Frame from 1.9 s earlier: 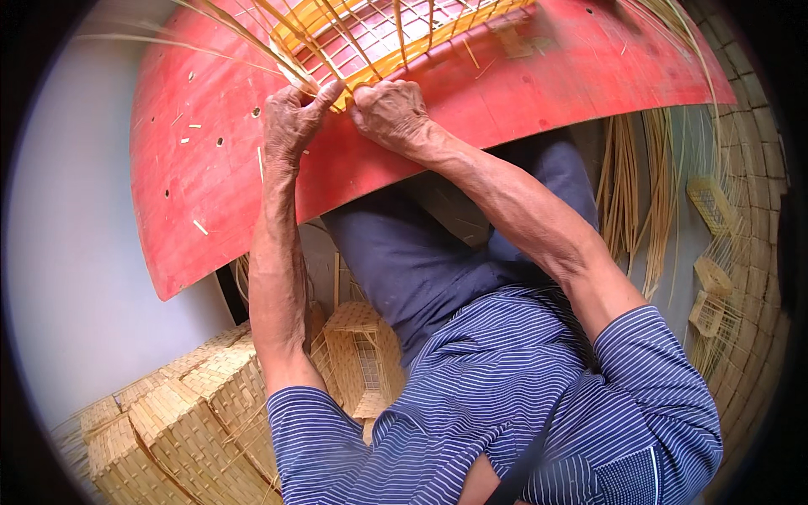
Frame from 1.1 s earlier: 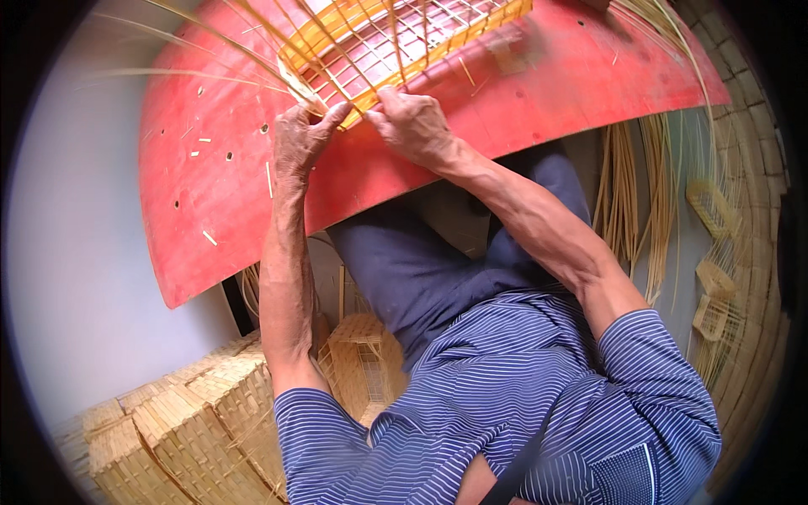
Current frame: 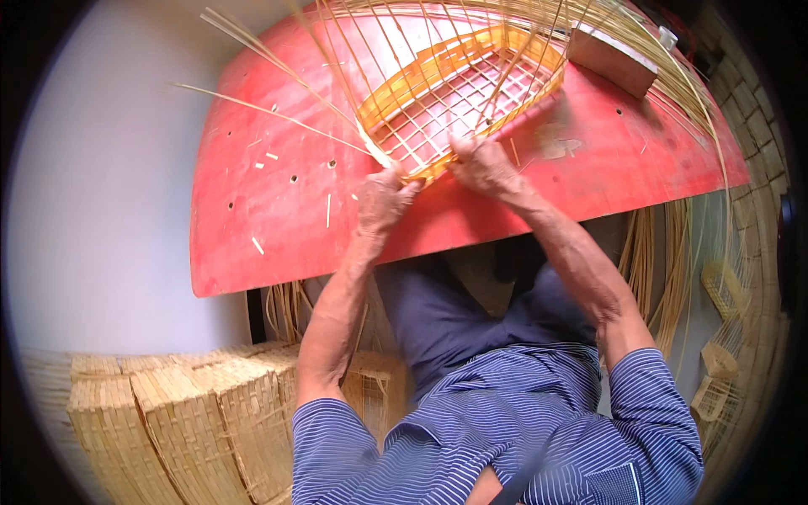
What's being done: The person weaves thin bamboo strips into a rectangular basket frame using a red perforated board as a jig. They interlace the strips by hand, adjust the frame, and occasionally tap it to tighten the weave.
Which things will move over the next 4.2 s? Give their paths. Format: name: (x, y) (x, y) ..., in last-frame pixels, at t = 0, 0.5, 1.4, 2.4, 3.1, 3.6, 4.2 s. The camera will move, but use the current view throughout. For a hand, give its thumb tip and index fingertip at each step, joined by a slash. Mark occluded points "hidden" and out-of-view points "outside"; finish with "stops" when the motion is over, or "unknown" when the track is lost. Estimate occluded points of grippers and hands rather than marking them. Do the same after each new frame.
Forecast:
unfinished woven bamboo basket: (457, 98) (445, 116) (439, 125) (730, 184) (771, 334) hidden hidden
left hand: (428, 183)/(412, 172) (426, 204)/(408, 178) (426, 203)/(409, 195) (695, 234)/(695, 207) (761, 350)/(764, 330) unknown
right hand: (453, 162)/(458, 149) (532, 175)/(530, 161) (472, 186)/(471, 182) (704, 261)/(714, 274) (747, 374)/(745, 385) unknown

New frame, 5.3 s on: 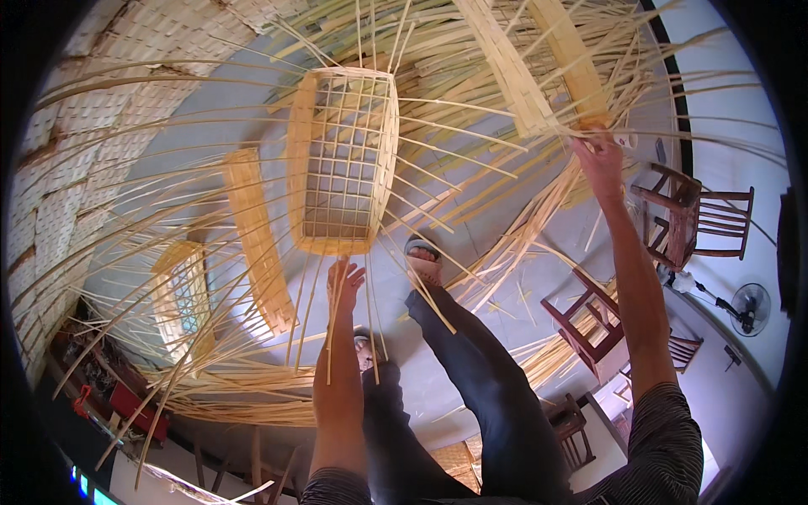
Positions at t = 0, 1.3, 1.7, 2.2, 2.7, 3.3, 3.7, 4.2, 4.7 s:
unfinished woven bamboo basket: (540, 63) (442, 30) stops
unfinished woven bamboo basket: (342, 159) (345, 88) (347, 79) stops
unfinished woven bamboo basket: (259, 240) (259, 240) (259, 240) (259, 240) (273, 233) (253, 244) (243, 213) (243, 213) (238, 220)
unfinished woven bamboo basket: (184, 300) (184, 300) (184, 300) (184, 300) (184, 300) (179, 370) (205, 367) (197, 372) (197, 372)
left hand: (342, 259)/(344, 260) (389, 164)/(392, 164) (368, 296)/(375, 294) (253, 321)/(252, 319) (185, 344)/(167, 340) (192, 406)/(180, 404) (228, 402)/(217, 402) (263, 384)/(264, 379) (258, 306)/(277, 296)
right hand: (571, 138)/(576, 129) (514, 129)/(520, 111) (503, 236)/(504, 234) (258, 275)/(288, 262) (283, 252)/(302, 241) (260, 261)/(269, 241) (288, 219)/(305, 196) (242, 212)/(244, 194) (207, 154)/(205, 130)

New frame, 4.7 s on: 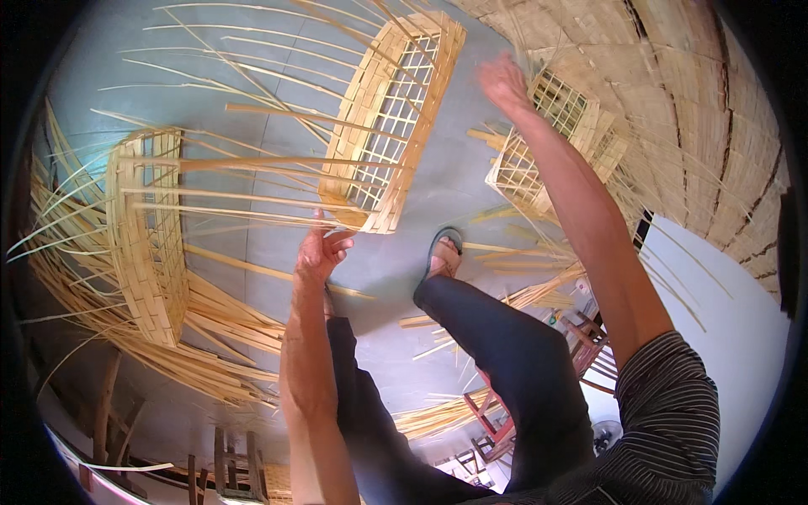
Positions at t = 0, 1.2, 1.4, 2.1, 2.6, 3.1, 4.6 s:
unfinished woven bamboo basket: (393, 122) (455, 103) stops
unfinished woven bamboo basket: (148, 234) (148, 234) (148, 234) (148, 234) (148, 234) (148, 234) (264, 77)
left hand: (318, 212)/(340, 219) (413, 180)/(406, 167) (399, 184)/(397, 170) (398, 132)/(379, 112) (409, 138)/(397, 112) (381, 159)/(360, 131) (311, 107)/(305, 108)
right hand: (482, 72)/(491, 58) (523, 145)/(515, 153) (534, 190)/(530, 187) (472, 178)/(468, 188) (487, 171)/(467, 178) (484, 198)/(466, 208) (462, 265)/(463, 241)

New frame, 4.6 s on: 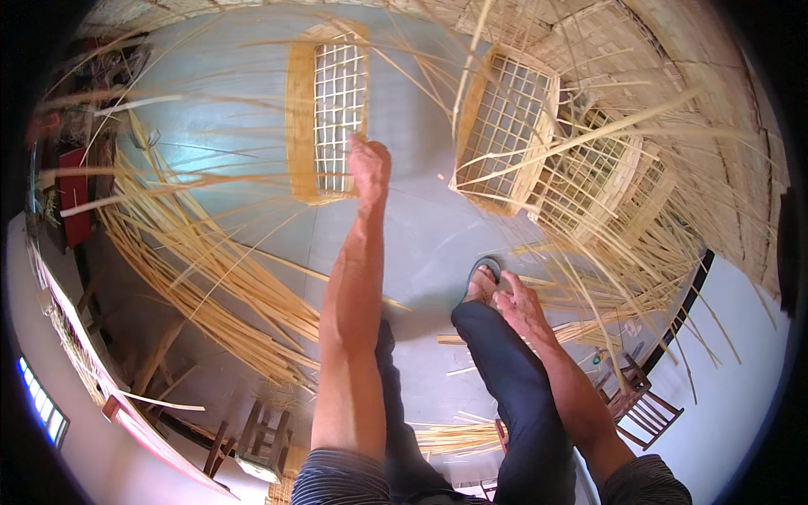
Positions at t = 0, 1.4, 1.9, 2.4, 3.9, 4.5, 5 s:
unfinished woven bamboo basket: (328, 116) (394, 106) (394, 106) (394, 106) hidden hidden hidden
left hand: (374, 141)/(369, 140) (427, 436)/(427, 423) (295, 492)/(292, 485) (235, 472)/(234, 465) (207, 462)/(209, 466) (208, 465)/(210, 471) (211, 465)/(214, 471)
right hand: (498, 295)/(506, 273) (469, 433)/(472, 414) (218, 464)/(215, 454) (163, 435)/(164, 431) (107, 428)/(99, 423) (103, 373)/(102, 370) (105, 385)/(101, 383)

